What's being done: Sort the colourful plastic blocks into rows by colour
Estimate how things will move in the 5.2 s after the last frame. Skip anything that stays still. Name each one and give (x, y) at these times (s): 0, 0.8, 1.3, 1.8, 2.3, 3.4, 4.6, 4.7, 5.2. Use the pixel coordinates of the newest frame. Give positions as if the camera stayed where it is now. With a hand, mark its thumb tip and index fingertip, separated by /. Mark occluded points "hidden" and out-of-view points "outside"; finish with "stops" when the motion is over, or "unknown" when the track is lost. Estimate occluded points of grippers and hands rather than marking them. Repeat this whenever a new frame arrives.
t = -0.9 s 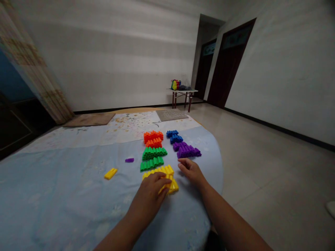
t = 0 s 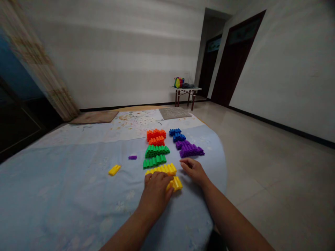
yellow plastic block: (114, 170) (112, 173) (126, 175) (154, 169) (155, 171) (155, 171) (155, 171) (155, 171) hidden
small purple plastic block: (132, 158) (132, 158) (132, 158) (132, 158) (132, 158) (132, 158) (133, 151) (145, 145) (177, 138)
left hand: (171, 186)/(174, 178) (116, 173)/(113, 167) (128, 180)/(127, 173) (156, 175)/(155, 167) (142, 166)/(140, 164) (127, 167)/(129, 164) (137, 153)/(133, 148) (148, 149)/(144, 142) (179, 140)/(178, 133)
right hand: (182, 164)/(180, 163) (181, 165)/(180, 166) (181, 165)/(180, 167) (181, 164)/(180, 166) (181, 165)/(181, 167) (185, 176)/(190, 181) (176, 164)/(178, 169) stops

